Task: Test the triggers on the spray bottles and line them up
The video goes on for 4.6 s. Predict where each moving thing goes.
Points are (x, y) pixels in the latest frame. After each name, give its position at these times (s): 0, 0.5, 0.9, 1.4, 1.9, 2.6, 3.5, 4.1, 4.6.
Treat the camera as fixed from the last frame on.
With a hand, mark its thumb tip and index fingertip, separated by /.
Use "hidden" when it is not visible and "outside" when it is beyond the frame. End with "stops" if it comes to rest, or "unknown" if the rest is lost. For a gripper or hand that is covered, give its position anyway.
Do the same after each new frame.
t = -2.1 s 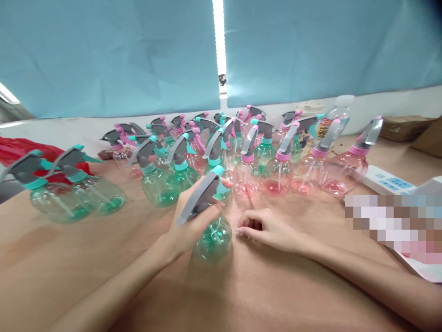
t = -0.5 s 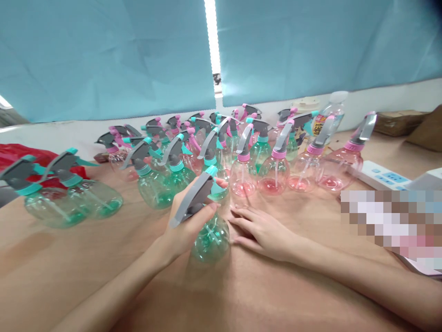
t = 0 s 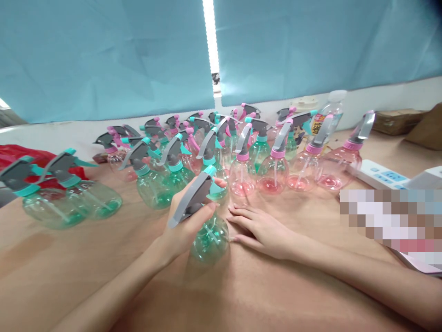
left hand: (214, 203)/(223, 184) (215, 204)/(223, 186) (213, 206)/(222, 187) (214, 210)/(216, 204) (215, 208)/(224, 189) (213, 205)/(219, 186) (212, 205)/(204, 193) (213, 206)/(206, 189) (215, 204)/(205, 189)

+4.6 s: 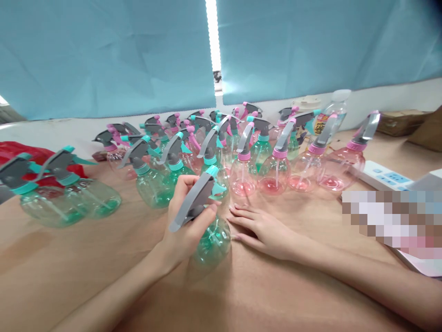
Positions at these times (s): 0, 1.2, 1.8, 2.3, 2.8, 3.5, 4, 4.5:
left hand: (216, 205)/(206, 188) (218, 207)/(223, 179) (218, 208)/(227, 179) (215, 208)/(229, 189) (213, 207)/(220, 204) (215, 208)/(223, 180) (219, 207)/(227, 179) (216, 203)/(217, 187)

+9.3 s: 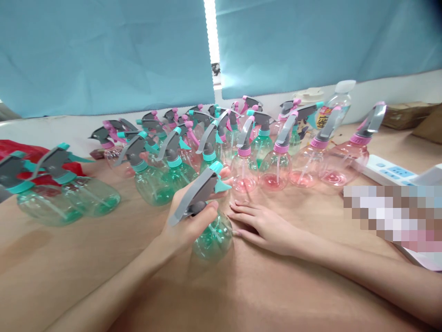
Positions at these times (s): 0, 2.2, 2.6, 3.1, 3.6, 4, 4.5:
green spray bottle with grey trigger head: (210, 220) hidden (210, 220) (211, 220) (208, 224) (207, 226) (152, 231)
right hand: (236, 234)/(226, 217) (236, 235)/(227, 216) (236, 235)/(227, 216) (236, 234)/(226, 216) (235, 235)/(226, 215) (235, 235)/(226, 217) (228, 230)/(227, 231)

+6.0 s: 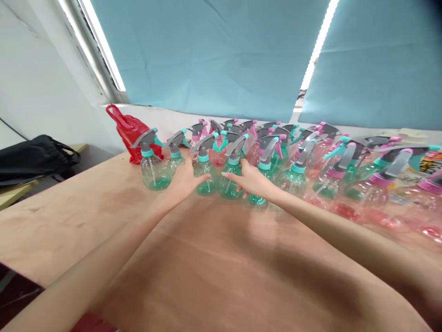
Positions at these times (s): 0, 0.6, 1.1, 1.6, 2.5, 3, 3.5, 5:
green spray bottle with grey trigger head: (232, 173) (230, 180) (254, 242) (297, 235) (314, 228) (315, 228) (313, 228) (309, 225)
left hand: (210, 175)/(198, 153) (206, 199)/(197, 180) (286, 222)/(274, 187) (321, 215)/(336, 199) (342, 208)/(341, 205) (334, 205)/(340, 208) (331, 207)/(339, 208) (334, 203)/(336, 193)
right hand: (223, 173)/(236, 166) (220, 183)/(231, 173) (253, 262)/(257, 237) (324, 240)/(309, 234) (306, 232)/(289, 219) stops

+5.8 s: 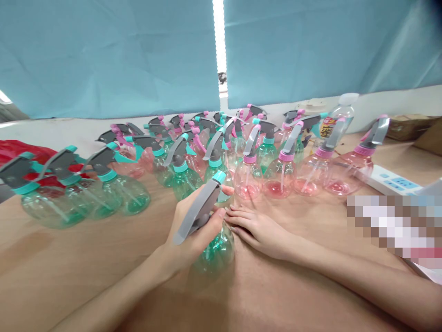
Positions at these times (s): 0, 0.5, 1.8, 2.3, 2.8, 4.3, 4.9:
left hand: (223, 211)/(229, 194) (222, 210)/(229, 195) (219, 215)/(229, 197) (216, 216)/(225, 211) (216, 211)/(227, 195) (221, 205)/(228, 186) (223, 207)/(232, 181)

